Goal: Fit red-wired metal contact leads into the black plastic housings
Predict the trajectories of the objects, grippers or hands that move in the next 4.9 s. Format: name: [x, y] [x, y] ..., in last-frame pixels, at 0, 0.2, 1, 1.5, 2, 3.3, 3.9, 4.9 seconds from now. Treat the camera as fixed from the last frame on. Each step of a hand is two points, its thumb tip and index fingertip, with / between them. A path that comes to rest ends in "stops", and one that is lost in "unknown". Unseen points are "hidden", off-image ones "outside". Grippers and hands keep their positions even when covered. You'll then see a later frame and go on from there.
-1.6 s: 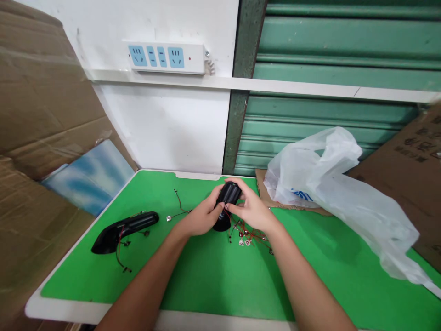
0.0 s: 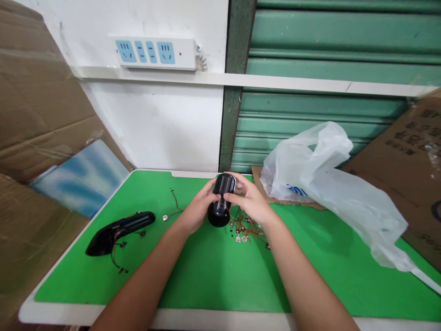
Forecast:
black plastic housing: [221, 199] [214, 195] [207, 191] [207, 192] [211, 195] [218, 198] stops
red-wired metal contact lead: hidden [228, 213] [222, 206] [223, 200] [228, 196] [231, 204] [230, 206] [222, 202]
left hand: [223, 196]/[224, 179] [214, 189]/[220, 180] [204, 186]/[209, 182] [206, 187]/[210, 184] [214, 191]/[216, 186] [221, 195]/[225, 183] [217, 194]/[222, 186] [220, 195]/[215, 180]
right hand: [224, 196]/[223, 175] [233, 185]/[229, 175] [235, 217]/[234, 220] [234, 195]/[234, 199] [236, 182]/[233, 184] [223, 188]/[221, 188] [223, 189]/[219, 188] [224, 197]/[215, 194]

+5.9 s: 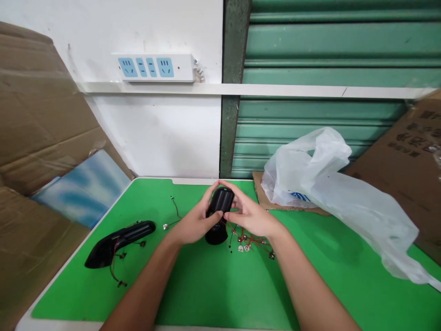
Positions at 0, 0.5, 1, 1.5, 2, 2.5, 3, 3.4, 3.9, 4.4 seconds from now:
red-wired metal contact lead: [232, 232] [233, 231] [234, 230] [231, 227] [230, 231] [228, 227] [226, 223] [226, 222] [234, 226] [231, 233]
left hand: [225, 211]/[220, 182] [225, 209]/[220, 182] [226, 208]/[222, 185] [224, 207]/[223, 189] [222, 210]/[228, 195] [220, 207]/[223, 192] [217, 207]/[221, 204] [215, 208]/[218, 205] [223, 208]/[221, 186] [224, 209]/[219, 179]
right hand: [224, 216]/[219, 183] [225, 215]/[219, 183] [224, 215]/[219, 184] [223, 211]/[220, 183] [226, 212]/[219, 188] [223, 209]/[219, 186] [223, 210]/[219, 212] [222, 210]/[218, 211] [227, 212]/[223, 179] [223, 214]/[220, 179]

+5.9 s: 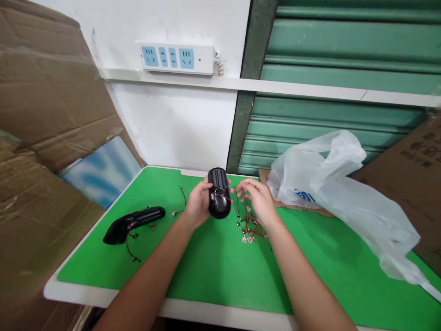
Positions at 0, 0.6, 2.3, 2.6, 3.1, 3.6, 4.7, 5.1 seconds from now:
black plastic housing: [132, 222] [132, 222] [132, 222] [132, 222] [127, 223] [207, 179] [226, 195] [228, 195]
red-wired metal contact lead: hidden hidden [239, 208] [242, 214] [239, 212] [230, 204] [248, 187] [244, 189]
left hand: [215, 186]/[221, 172] [214, 187]/[215, 174] [236, 205]/[242, 205] [238, 210]/[244, 211] [236, 214]/[239, 216] [231, 206]/[235, 206] [220, 185]/[233, 185] [237, 192]/[234, 185]
right hand: [241, 185]/[237, 187] [229, 187]/[222, 204] unknown

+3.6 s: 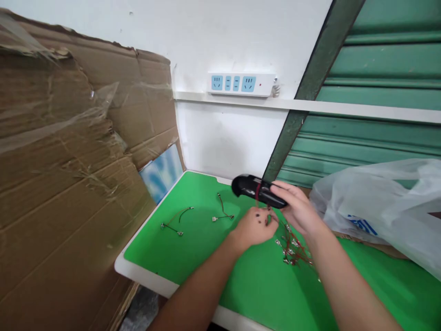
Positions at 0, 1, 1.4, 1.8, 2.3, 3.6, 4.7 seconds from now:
black plastic housing: [259, 190] [269, 209] [274, 209] [272, 207] [266, 205] [270, 209] [271, 209]
red-wired metal contact lead: [273, 219] [298, 204] [294, 206] [284, 200] [278, 206] stops
left hand: [275, 221]/[278, 222] [266, 198]/[276, 199] [286, 208]/[278, 200] [274, 199]/[273, 199] [261, 197]/[265, 196] [268, 200]/[272, 192] [270, 201]/[274, 193]
right hand: [269, 189]/[266, 191] [290, 197]/[292, 201] [286, 201]/[292, 200] [285, 198]/[281, 191] [277, 205]/[274, 199] [277, 208]/[275, 193] [276, 210]/[270, 199]

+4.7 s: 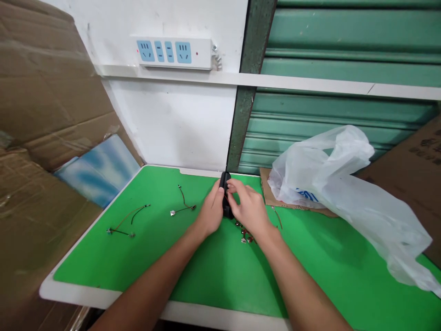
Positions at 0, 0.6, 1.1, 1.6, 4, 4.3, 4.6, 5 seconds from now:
black plastic housing: [226, 194] [232, 199] [231, 201] [231, 202] [224, 196] [226, 198] [229, 203] [225, 200]
red-wired metal contact lead: [230, 188] [233, 201] [231, 204] [230, 204] hidden hidden hidden hidden
red-wired metal contact lead: hidden hidden hidden hidden [244, 211] [246, 203] [249, 192] [246, 189]
left hand: [223, 187]/[230, 177] [228, 192]/[237, 188] [233, 200]/[238, 190] [233, 199]/[237, 190] [219, 181]/[233, 186] [226, 186]/[239, 193] [230, 191]/[242, 200] [224, 188]/[238, 194]
right hand: [230, 194]/[223, 184] [233, 201]/[235, 168] [233, 204]/[232, 177] [232, 204]/[232, 179] [247, 201]/[245, 204] unknown

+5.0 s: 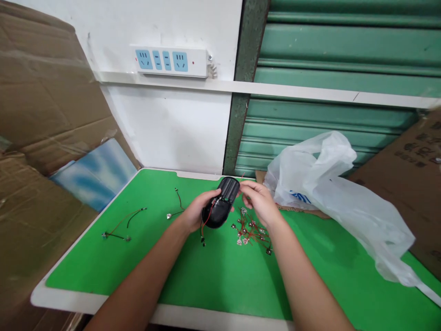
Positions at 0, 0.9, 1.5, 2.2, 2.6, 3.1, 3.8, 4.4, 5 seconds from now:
red-wired metal contact lead: [242, 191] [230, 186] [228, 186] [230, 185] [229, 193] [226, 194] [223, 194] [226, 196] [226, 197]
right hand: [238, 187]/[236, 190] [229, 190]/[227, 194] [227, 190]/[224, 192] [228, 189]/[227, 194] [229, 190]/[229, 194] [228, 193]/[225, 196] [226, 194]/[224, 197] stops

